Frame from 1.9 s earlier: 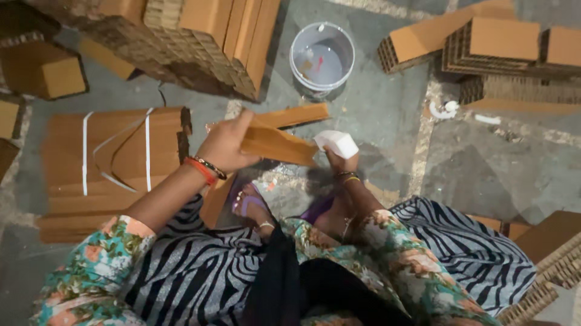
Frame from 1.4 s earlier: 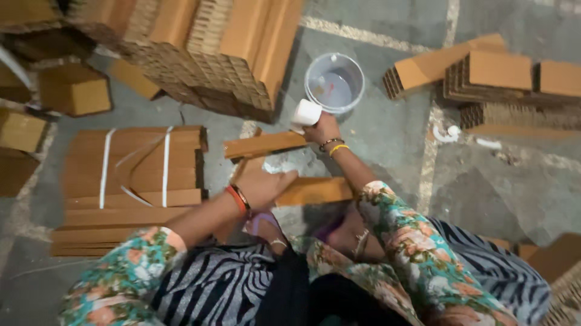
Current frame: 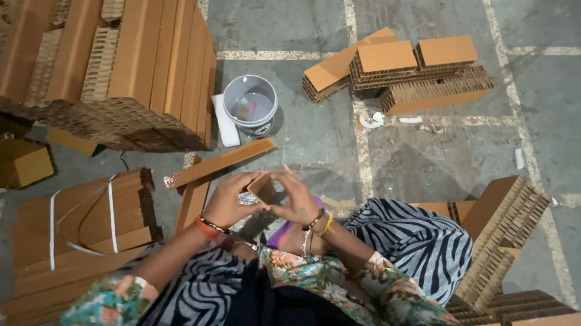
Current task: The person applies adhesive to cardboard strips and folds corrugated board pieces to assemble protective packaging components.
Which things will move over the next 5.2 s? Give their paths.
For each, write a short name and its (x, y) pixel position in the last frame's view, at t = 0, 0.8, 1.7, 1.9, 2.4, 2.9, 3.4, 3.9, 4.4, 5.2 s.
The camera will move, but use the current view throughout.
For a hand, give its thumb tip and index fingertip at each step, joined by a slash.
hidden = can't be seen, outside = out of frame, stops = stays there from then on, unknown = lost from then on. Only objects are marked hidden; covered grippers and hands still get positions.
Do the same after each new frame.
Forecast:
brown cardboard angle strip: (263, 188) (222, 189) (211, 187) (217, 190) (229, 197) (211, 212) (217, 231) (209, 201) (213, 196) (231, 229)
left hand: (268, 208)/(263, 172) (253, 206)/(245, 178) (242, 205)/(233, 179) (248, 210)/(240, 184) (250, 203)/(247, 194) (247, 217)/(242, 192) (252, 212)/(255, 201) (247, 214)/(241, 186) (251, 205)/(251, 195) (258, 213)/(258, 198)
right hand: (269, 205)/(271, 175) (255, 208)/(254, 177) (248, 215)/(243, 177) (246, 210)/(246, 183) (257, 202)/(259, 194) (251, 214)/(245, 185) (262, 205)/(259, 201) (255, 211)/(250, 180) (258, 205)/(255, 193) (261, 206)/(264, 198)

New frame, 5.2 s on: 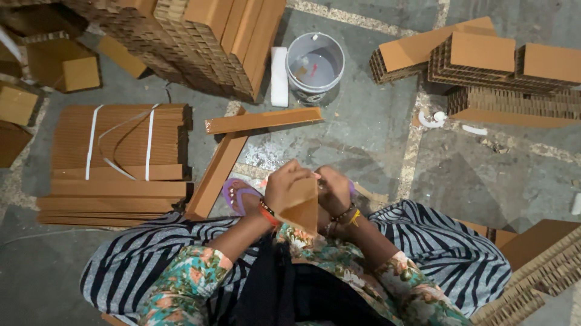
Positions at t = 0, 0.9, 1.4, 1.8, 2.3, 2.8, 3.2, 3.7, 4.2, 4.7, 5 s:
brown cardboard angle strip: (300, 203) (272, 101) (400, 120) (383, 132) stops
brown cardboard angle strip: (263, 120) (263, 120) (263, 120) (263, 120) (266, 124) (286, 162) (293, 164) (312, 148) (319, 156) (317, 149) (321, 165)
left hand: (310, 190)/(314, 175) (298, 177)/(294, 161) (280, 206)/(279, 185) (280, 213)/(286, 191) (261, 172)/(254, 159) (293, 183)/(280, 134) (304, 174)/(298, 146) (323, 169)/(328, 138) (324, 163)/(323, 150) (318, 166)/(316, 135) (319, 168)/(316, 156)
right hand: (309, 183)/(316, 177) (298, 180)/(302, 175) (370, 165)/(390, 167) (295, 150)/(305, 128) (256, 135)/(251, 113) (292, 187)/(295, 143) (299, 177)/(304, 148) (310, 163)/(321, 134) (326, 159)/(329, 154) (313, 167)/(319, 139) (318, 170)/(320, 156)

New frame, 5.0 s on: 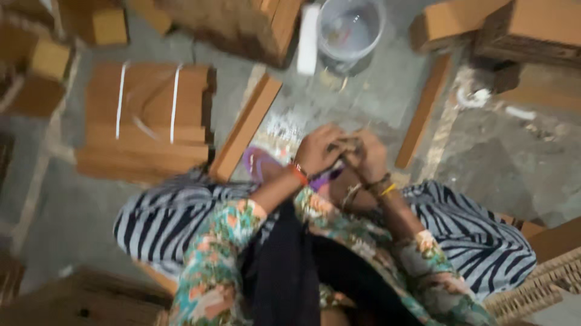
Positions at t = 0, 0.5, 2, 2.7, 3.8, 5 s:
brown cardboard angle strip: (346, 144) (336, 139) (364, 170) (330, 114) (324, 70) (435, 122)
left hand: (343, 147)/(341, 135) (336, 154)/(336, 132) (344, 159)/(352, 152) (340, 161)/(340, 140) (339, 147)/(338, 134) (248, 289)/(260, 273)
right hand: (342, 149)/(345, 135) (336, 165)/(347, 135) (338, 165)/(336, 156) (332, 162)/(340, 143) (332, 155)/(340, 147) (411, 180)/(433, 171)

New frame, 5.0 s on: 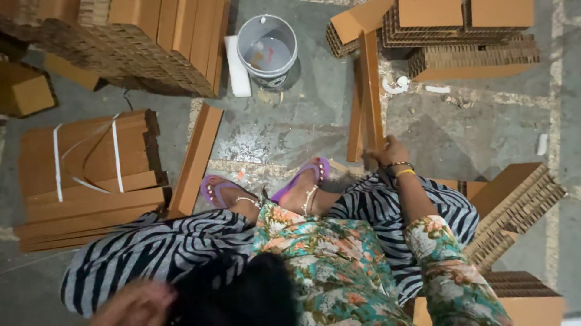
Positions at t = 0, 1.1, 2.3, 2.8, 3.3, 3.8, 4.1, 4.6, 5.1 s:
brown cardboard angle strip: (355, 110) (355, 110) (355, 110) (369, 95) (373, 101) (289, 112) (290, 121) (290, 128) (292, 132)
brown cardboard angle strip: (371, 92) (388, 124) (392, 86) (379, 100) stops
honeycomb cardboard block: (513, 205) (533, 201) (286, 106) (289, 112) (282, 121) (286, 115) (286, 115) (286, 115) (286, 109)
left hand: (220, 284)/(230, 267) (319, 157)/(324, 146) (291, 137)/(283, 96) (282, 150)/(285, 115) (270, 134)/(281, 123) (224, 98)/(240, 85) (254, 108)/(255, 103) (236, 135)/(237, 149) (278, 139)/(273, 106)
right hand: (369, 153)/(387, 141) (502, 212)/(544, 219) (366, 123)/(379, 120) (357, 135)/(371, 134) (362, 130)/(361, 132) (329, 154)/(330, 136) (340, 153)/(333, 132) (311, 141)/(305, 122) (316, 141)/(305, 125)

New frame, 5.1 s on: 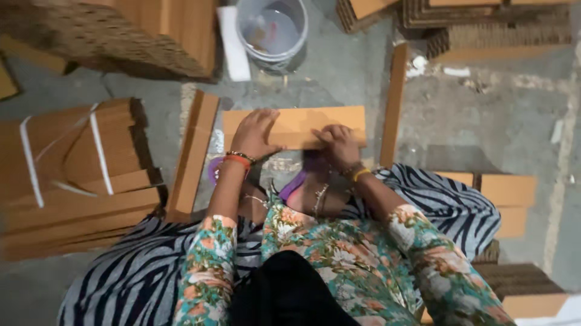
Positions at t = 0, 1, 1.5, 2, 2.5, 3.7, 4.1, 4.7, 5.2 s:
brown cardboard angle strip: (298, 138) (297, 141) (298, 132) (295, 136) (291, 145) (290, 152) (295, 154) (296, 145) (338, 132)
brown cardboard angle strip: (393, 106) (393, 106) (402, 91) (390, 103) (309, 66) (287, 133) (293, 136) (294, 127) (342, 114)
honeycomb cardboard block: (295, 120) (297, 119) (301, 117) (295, 122) (291, 130) (289, 141) (294, 145) (295, 136) (339, 123)
left hand: (283, 149)/(277, 112) (295, 149)/(285, 109) (299, 145)/(288, 106) (271, 134)/(270, 127) (300, 122)/(287, 95) (240, 127)/(247, 121) (255, 154)/(249, 123) (270, 158)/(267, 119) (311, 140)/(311, 103)
right hand: (324, 147)/(313, 131) (311, 150)/(312, 109) (385, 127)/(409, 126) (379, 129)/(381, 120) (314, 156)/(328, 124) (331, 129)/(328, 118) (322, 160)/(324, 119) (327, 141)/(324, 110) (382, 117)/(392, 97)

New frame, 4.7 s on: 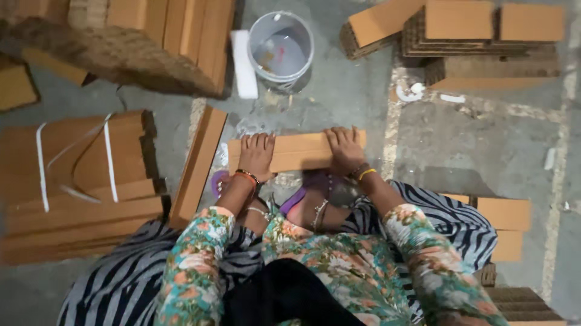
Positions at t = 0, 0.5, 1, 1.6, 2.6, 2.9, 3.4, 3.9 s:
brown cardboard angle strip: (300, 160) (341, 149) (335, 151) (334, 148) (336, 155) (328, 161) (325, 162) (322, 155)
brown cardboard angle strip: (299, 143) (345, 132) (338, 133) (339, 128) (347, 135) (337, 138) (333, 142) (330, 137)
honeycomb cardboard block: (299, 151) (342, 140) (336, 142) (335, 138) (339, 146) (330, 150) (327, 152) (324, 146)
left hand: (274, 172)/(272, 134) (315, 156)/(316, 120) (265, 118)/(278, 113) (268, 116)/(274, 108) (327, 153)/(328, 119) (318, 164)/(314, 126) (307, 148)/(312, 128) (260, 124)/(260, 116)
right hand: (330, 157)/(328, 128) (384, 136)/(393, 117) (406, 123)/(390, 125) (405, 123)/(389, 122) (345, 168)/(355, 128) (338, 168)/(344, 131) (327, 170)/(340, 134) (407, 139)/(395, 127)

